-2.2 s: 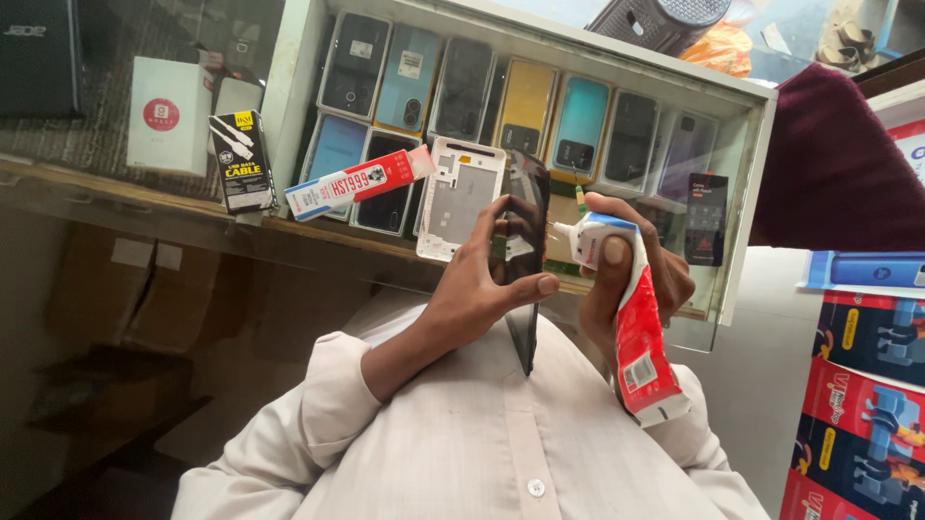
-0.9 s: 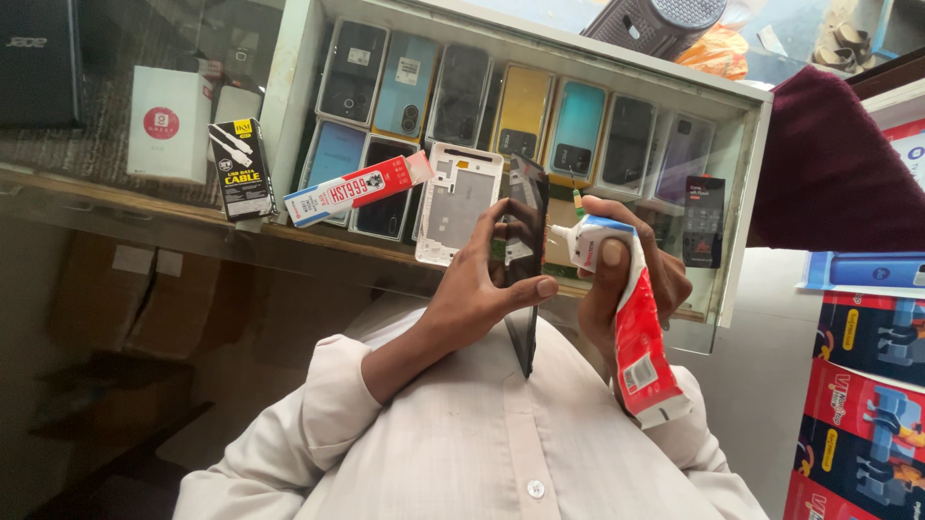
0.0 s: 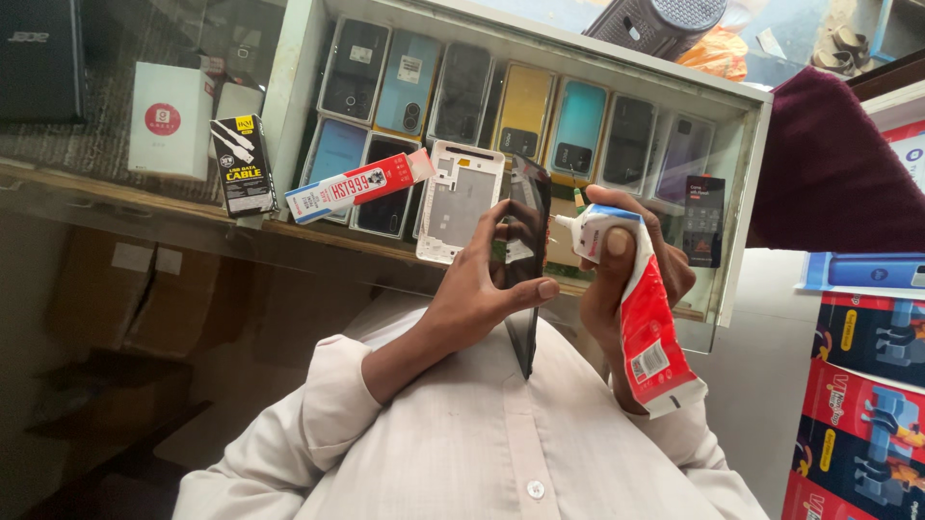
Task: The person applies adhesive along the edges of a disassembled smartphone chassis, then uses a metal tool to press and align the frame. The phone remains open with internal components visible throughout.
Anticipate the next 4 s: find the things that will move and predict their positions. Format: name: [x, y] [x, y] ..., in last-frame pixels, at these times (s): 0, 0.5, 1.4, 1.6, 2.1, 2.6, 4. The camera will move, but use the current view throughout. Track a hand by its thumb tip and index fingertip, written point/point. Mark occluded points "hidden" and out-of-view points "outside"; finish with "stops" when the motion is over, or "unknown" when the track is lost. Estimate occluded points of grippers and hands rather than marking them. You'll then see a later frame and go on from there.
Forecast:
opened black phone chassis: [526, 263] [527, 264] [518, 264] [522, 267] [505, 260] [499, 255] [515, 258]
red and white adhesive tube: [643, 306] [643, 308] [791, 269] [751, 246] [840, 270] [709, 272] [614, 337]
left hand: [553, 292]/[506, 204] [554, 291]/[508, 202] [542, 283]/[513, 210] [546, 286]/[509, 211] [511, 270]/[494, 209] [507, 262]/[488, 200] [536, 275]/[502, 202]
right hand: [619, 225]/[597, 191] [620, 225]/[600, 192] [746, 220]/[691, 176] [715, 207]/[659, 169] [827, 216]/[822, 172] [663, 239]/[637, 196] [579, 274]/[576, 229]

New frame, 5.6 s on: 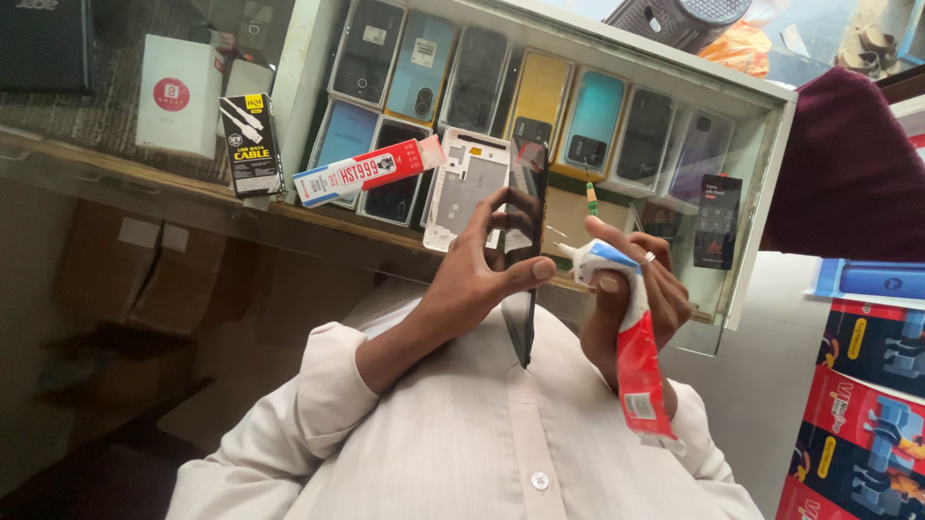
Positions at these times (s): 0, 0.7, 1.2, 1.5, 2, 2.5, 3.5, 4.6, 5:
opened black phone chassis: [525, 251] [493, 236] [366, 170] [392, 175] [392, 181] [403, 180] stops
red and white adhesive tube: [636, 338] [816, 267] [706, 299] [615, 326] [578, 325] [581, 327] stops
left hand: [545, 271]/[516, 196] [492, 232]/[499, 184] [263, 146]/[421, 111] [279, 156]/[413, 97] [259, 175]/[403, 95] [266, 173]/[396, 92] [271, 173]/[438, 100] [280, 177]/[423, 99] [276, 172]/[446, 106]
right hand: [609, 264]/[599, 219] [820, 234]/[789, 202] [903, 292]/[891, 261] [571, 288]/[553, 235] [530, 282]/[533, 228] [528, 278]/[537, 226] [527, 281]/[540, 231] stops

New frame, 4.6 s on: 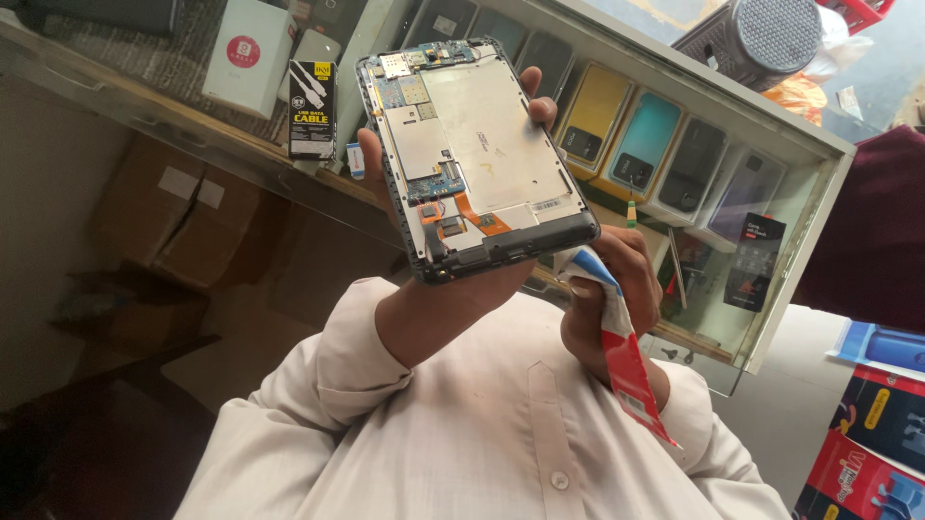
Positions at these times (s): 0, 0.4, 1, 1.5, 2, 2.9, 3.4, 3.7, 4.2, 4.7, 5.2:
opened black phone chassis: [473, 159] [473, 158] [474, 159] [473, 159] [480, 160] [482, 161] [490, 164] [488, 154] [467, 160] [416, 185] [445, 197]
red and white adhesive tube: [619, 338] [619, 338] [615, 339] [589, 353] [585, 354] [592, 357] [581, 348] [645, 314] [643, 267] [710, 226] [722, 220]
left hand: [353, 133]/[506, 79] [351, 126]/[527, 88] [353, 126]/[530, 88] [356, 126]/[528, 92] [364, 124]/[535, 93] [365, 126]/[537, 95] [379, 129]/[539, 95] [381, 119]/[506, 75] [375, 134]/[488, 90] [353, 176]/[463, 148] [385, 176]/[489, 173]
right hand: [575, 275]/[593, 232] [576, 273]/[593, 231] [576, 274]/[595, 232] [560, 282]/[589, 242] [558, 273]/[587, 242] [561, 280]/[591, 245] [554, 256]/[580, 234] [589, 256]/[612, 218] [567, 249]/[562, 226] [697, 232]/[701, 255] [692, 236]/[711, 231]

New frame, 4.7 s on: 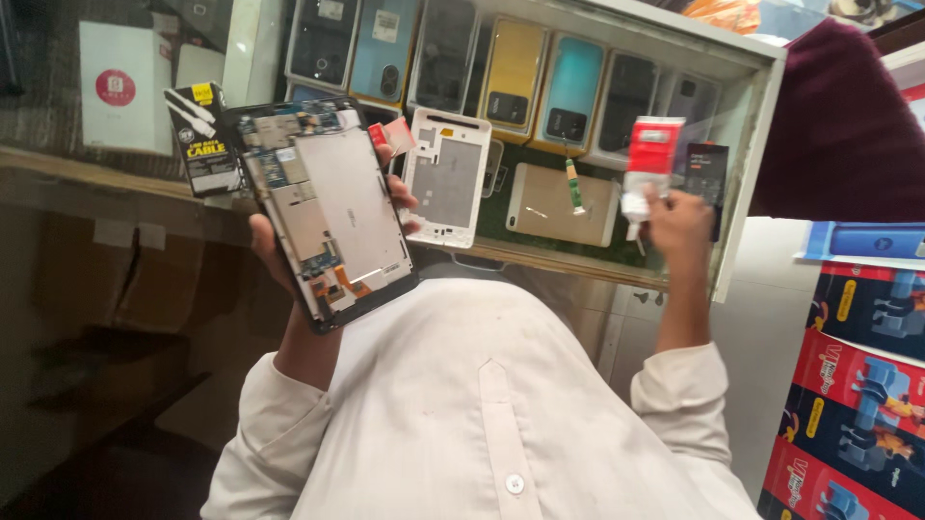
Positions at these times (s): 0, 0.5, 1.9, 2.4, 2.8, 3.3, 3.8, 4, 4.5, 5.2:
opened black phone chassis: [324, 208] [362, 211] [424, 208] [446, 231] [458, 230] [458, 221] [490, 278] [477, 275] [449, 278] [486, 242]
small thin metal tool: [536, 212] [536, 212] hidden hidden [515, 216] [561, 183] [506, 237] [492, 255] [487, 249] hidden
left hand: [245, 220]/[368, 153] [285, 208]/[405, 171] [371, 198]/[456, 182] [416, 244]/[459, 180] [436, 240]/[480, 183] [446, 239]/[453, 154] [510, 308]/[440, 166] [505, 318]/[447, 179] [494, 320]/[392, 176] [476, 235]/[456, 190]
right hand: [641, 175]/[651, 197] [637, 181]/[654, 172] [577, 221]/[578, 217] [540, 230]/[545, 220] [531, 219]/[537, 209] [571, 206]/[575, 193] [506, 287]/[517, 241] [497, 304]/[512, 261] [483, 321]/[507, 258] [517, 284]/[542, 204]

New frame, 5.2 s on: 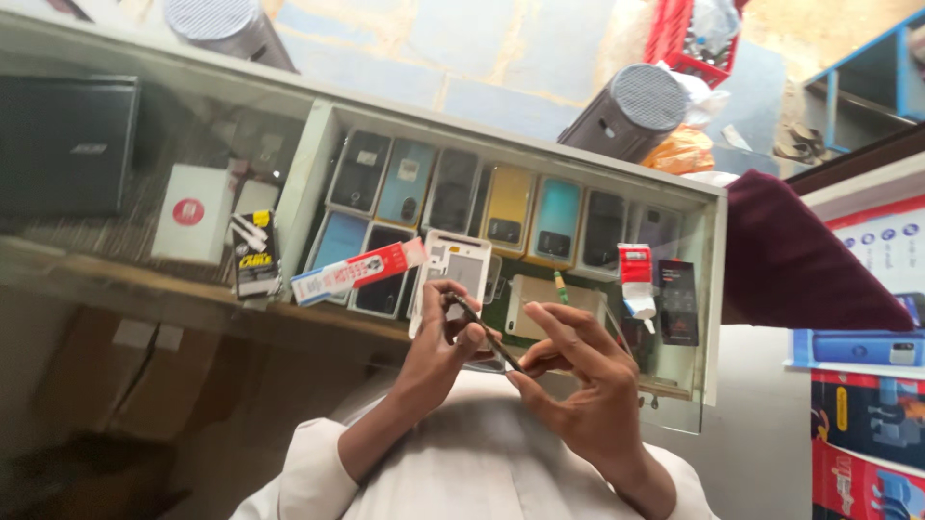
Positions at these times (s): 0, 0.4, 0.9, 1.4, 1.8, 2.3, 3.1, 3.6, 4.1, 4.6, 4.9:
opened black phone chassis: [488, 337] [498, 338] [492, 347] [494, 350] [494, 353] [499, 358] [505, 361] [506, 360] [508, 362] [506, 365] [501, 368]
left hand: [480, 331]/[463, 295] [485, 307]/[473, 291] [477, 307]/[470, 306] [467, 311]/[463, 317] [468, 312]/[465, 321] [467, 308]/[476, 322] [478, 316]/[480, 320] [476, 319]/[478, 321] [482, 323]/[479, 322] [486, 338]/[475, 331] [483, 343]/[472, 333]
right hand: [516, 374]/[534, 304] [524, 364]/[544, 298] [517, 370]/[533, 301] [510, 376]/[519, 317] [512, 379]/[520, 326] [523, 381]/[524, 340] [521, 379]/[517, 344] [523, 375]/[516, 344] [521, 375]/[514, 345] [521, 384]/[506, 355] [515, 389]/[501, 361]

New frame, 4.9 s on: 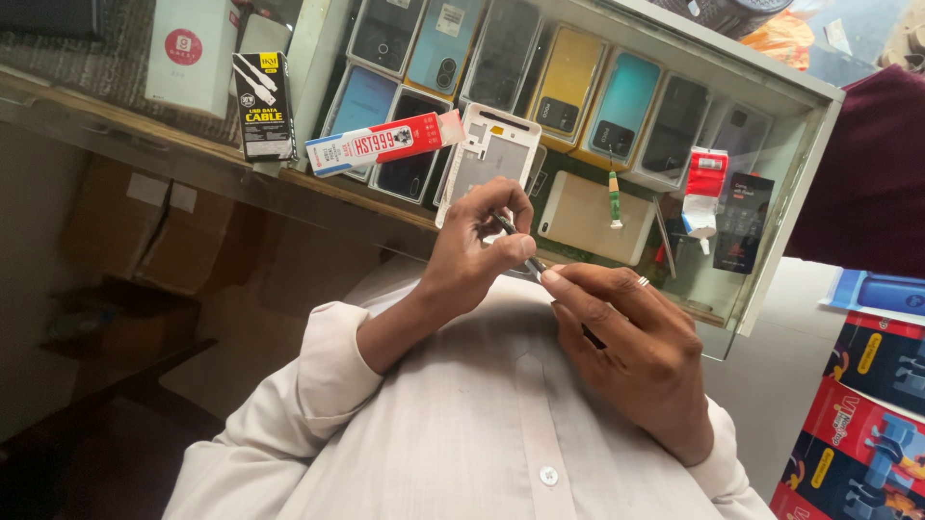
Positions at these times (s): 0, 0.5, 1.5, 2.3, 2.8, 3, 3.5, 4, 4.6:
opened black phone chassis: [546, 276] [554, 289] [567, 305] [571, 305] [572, 307] [572, 308] [573, 309] [571, 302] [569, 298]
left hand: [528, 245]/[514, 232] [528, 250]/[514, 236] [541, 262]/[523, 241] [549, 248]/[532, 246] [555, 254]/[538, 248] [556, 260]/[539, 251] [556, 260]/[540, 251] [543, 239]/[533, 240] [537, 229]/[529, 235]
right hand: [560, 302]/[553, 270] [573, 297]/[575, 271] [559, 281]/[562, 278] [566, 283]/[568, 281] [570, 284]/[572, 283] [566, 288]/[575, 288] [568, 284]/[578, 289] [555, 272]/[566, 276] [564, 277]/[572, 276]

